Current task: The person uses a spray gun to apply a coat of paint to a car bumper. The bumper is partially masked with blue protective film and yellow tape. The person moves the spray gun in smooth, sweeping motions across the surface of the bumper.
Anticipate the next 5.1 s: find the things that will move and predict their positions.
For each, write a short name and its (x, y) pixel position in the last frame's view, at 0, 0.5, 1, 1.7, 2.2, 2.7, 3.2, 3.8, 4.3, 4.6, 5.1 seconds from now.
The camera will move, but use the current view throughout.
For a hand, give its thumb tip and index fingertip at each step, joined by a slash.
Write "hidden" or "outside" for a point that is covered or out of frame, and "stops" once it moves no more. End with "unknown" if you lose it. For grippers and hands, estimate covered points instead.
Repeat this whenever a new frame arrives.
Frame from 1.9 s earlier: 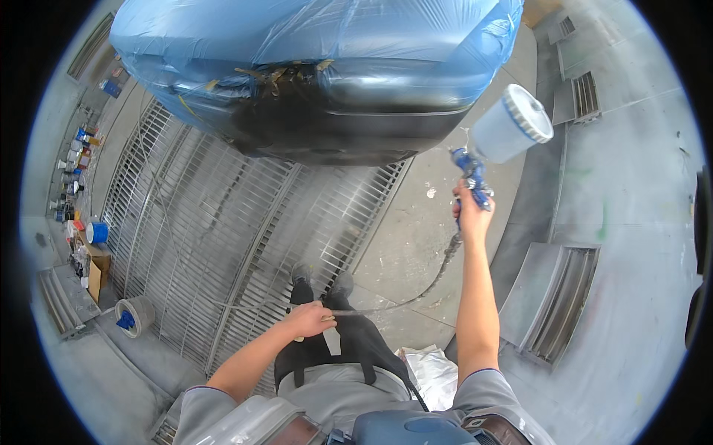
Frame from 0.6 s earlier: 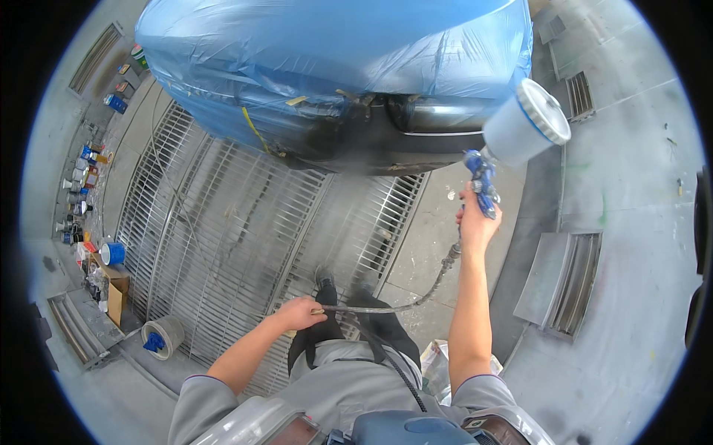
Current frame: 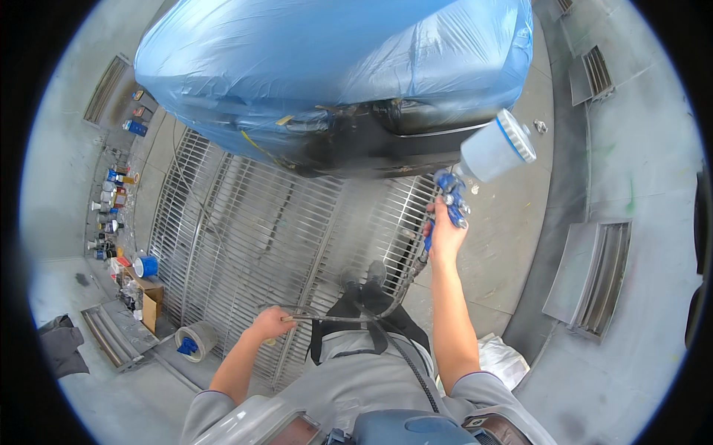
blue spray gun with paint cup: (466, 172) (439, 142) (429, 136) (367, 113) (388, 107) (379, 127) (285, 155) (266, 159) (397, 110) (385, 141) (430, 151)
grey air hose: (356, 319) (336, 303) (346, 297) (311, 293) (315, 289) (315, 304) (303, 295) (311, 300) (307, 313) (315, 306) (347, 313)
left hand: (296, 326)/(289, 324) (281, 317)/(274, 316) (297, 292)/(291, 289) (277, 289)/(278, 288) (282, 291)/(283, 289) (278, 294)/(276, 291) (282, 298)/(283, 295) (287, 293)/(287, 290) (275, 295)/(271, 291) (276, 287)/(271, 284) (296, 301)/(287, 298)
right hand: (437, 196)/(432, 203) (415, 171)/(411, 179) (407, 183)/(413, 187) (350, 164)/(364, 173) (370, 159)/(388, 156) (360, 178)/(374, 182) (320, 214)/(323, 182) (313, 217)/(313, 188) (373, 167)/(378, 187) (358, 200)/(368, 197) (411, 195)/(411, 207)

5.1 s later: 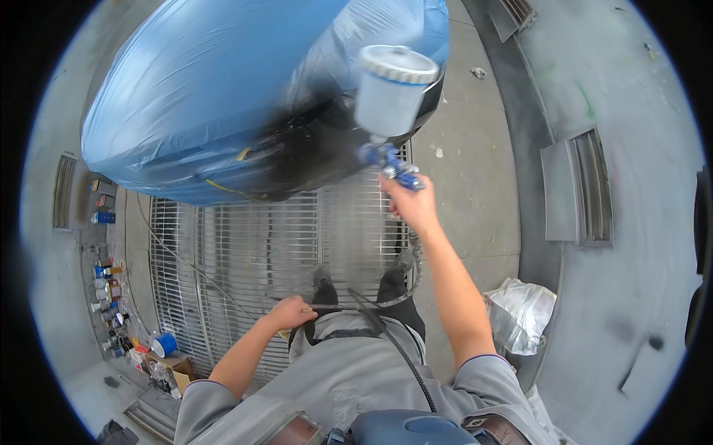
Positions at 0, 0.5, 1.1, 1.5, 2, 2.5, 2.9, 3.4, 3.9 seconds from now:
blue spray gun with paint cup: (384, 131) (521, 93) (557, 56) (535, 50) (475, 96) (460, 125) (450, 130) stops
grey air hose: (368, 307) (466, 251) (532, 168) (532, 148) (487, 172) (470, 185) stops
left hand: (316, 316)/(307, 317) (397, 286)/(388, 291) (468, 211)/(461, 216) (490, 196)/(485, 202) (475, 212)/(473, 218) (460, 214)/(457, 217) (464, 213)/(461, 215) stops
right hand: (382, 177)/(386, 188) (509, 119)/(505, 127) (556, 83)/(551, 81) (535, 74)/(528, 71) (478, 117)/(471, 113) (459, 142)/(457, 144) (450, 147)/(449, 150) (444, 149)/(444, 151) (450, 148)/(449, 149)

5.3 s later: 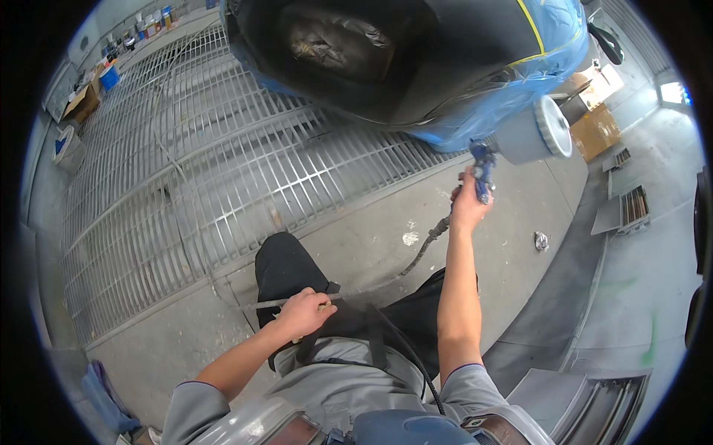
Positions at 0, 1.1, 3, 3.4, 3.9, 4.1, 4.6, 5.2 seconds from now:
blue spray gun with paint cup: (499, 147) (471, 81) (539, 95) (535, 31) (592, 72) (594, 49) (568, 13) (603, 83)
grey air hose: (384, 283) (385, 282) (405, 292) (434, 284) (506, 256) (536, 237) (543, 249) (533, 251)
left hand: (335, 310)/(327, 308) (341, 313)/(331, 311) (337, 310)/(322, 313) (360, 310)/(343, 311) (398, 267)/(383, 268) (431, 254)/(417, 254) (435, 290)/(419, 291) (440, 284)/(425, 287)
right hand: (466, 168)/(460, 176) (440, 121)/(440, 129) (501, 112)/(498, 117) (501, 53)/(499, 58) (578, 94)/(572, 97) (590, 71)/(585, 81) (571, 33)/(560, 37) (588, 93)/(584, 97)

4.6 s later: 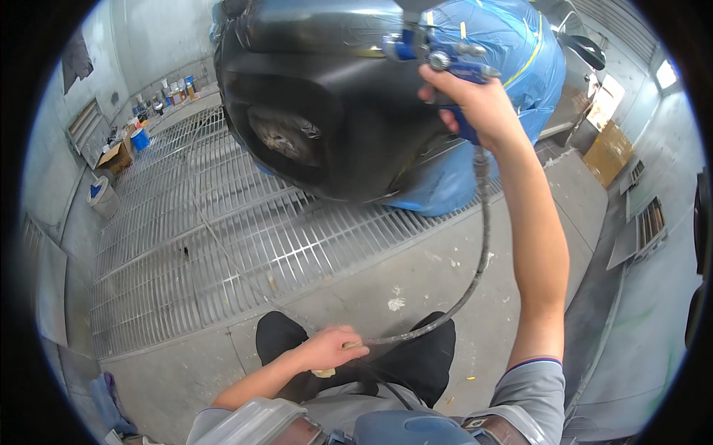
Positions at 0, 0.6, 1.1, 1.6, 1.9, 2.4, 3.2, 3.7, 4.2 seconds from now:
blue spray gun with paint cup: (423, 44) (549, 99) (545, 107) (510, 88) (459, 71) (552, 134) (525, 133) (484, 144) (513, 170)
grey air hose: (446, 317) (466, 316) (468, 302) (463, 304) (456, 312) (466, 318) (456, 322) (434, 336) (434, 328)
left hand: (366, 351)/(356, 350) (373, 346)/(362, 347) (373, 336)/(361, 339) (369, 339)/(358, 341) (369, 347)/(357, 348) (371, 345)/(360, 345) (369, 352)/(357, 351) (359, 356)/(347, 355) (358, 356)/(346, 356)
right hand: (428, 68)/(432, 76) (532, 119)/(532, 125) (531, 126)/(528, 133) (497, 109)/(496, 118) (457, 102)/(457, 107) (530, 154)/(529, 160) (508, 157)/(506, 163) (464, 181)/(462, 191) (489, 192)/(484, 201)

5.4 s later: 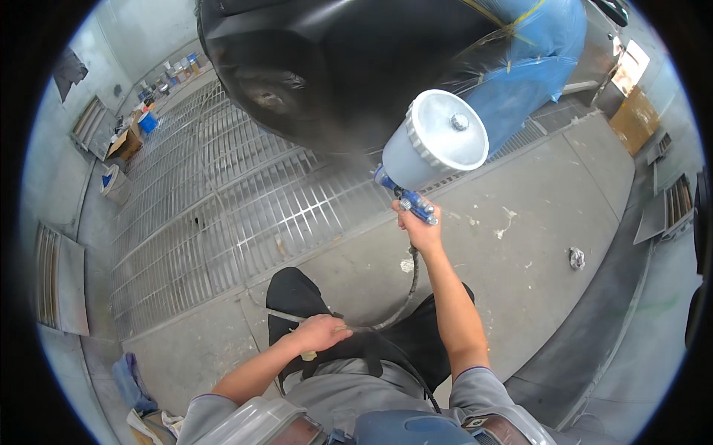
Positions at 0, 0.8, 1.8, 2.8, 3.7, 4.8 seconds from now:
blue spray gun with paint cup: (410, 169) (446, 172) (363, 201) (567, 115) (536, 113) (536, 112)
grey air hose: (399, 311) (382, 313) (365, 310) (503, 252) (498, 243) (507, 238)
left hand: (350, 333)/(337, 334) (340, 333)/(327, 335) (330, 326)/(319, 329) (429, 294)/(419, 297) (449, 291)/(439, 302) (449, 279)/(440, 291)
right hand: (403, 199)/(404, 204) (424, 201)/(421, 206) (357, 227)/(361, 229) (550, 139)/(545, 141) (516, 138)/(515, 137) (521, 137)/(516, 141)

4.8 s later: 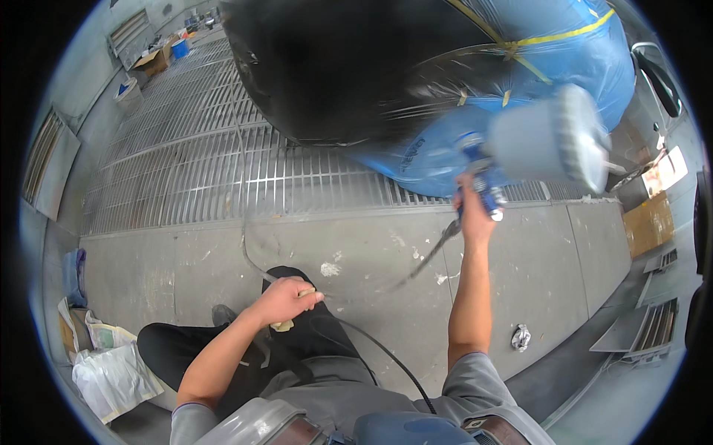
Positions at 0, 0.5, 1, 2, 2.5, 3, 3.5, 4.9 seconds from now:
blue spray gun with paint cup: (499, 154) (554, 152) (391, 191) (377, 197) (507, 156) (378, 166) (370, 176) (184, 104)
grey air hose: (396, 287) (387, 275) (377, 334) (266, 335) (268, 285) (230, 322) (184, 209) (92, 149)
left hand: (320, 299)/(309, 307) (314, 293)/(302, 304) (315, 315)/(300, 322) (170, 281)/(155, 303) (158, 280)/(148, 303) (169, 287)/(155, 297) (170, 188)/(163, 191) (59, 158)/(53, 164)
right hand: (465, 177)/(460, 180) (506, 162)/(503, 157) (385, 221)/(387, 230) (355, 210)/(352, 212) (471, 156)/(460, 141) (344, 190)/(346, 185) (323, 173)/(348, 166) (160, 118)/(172, 112)

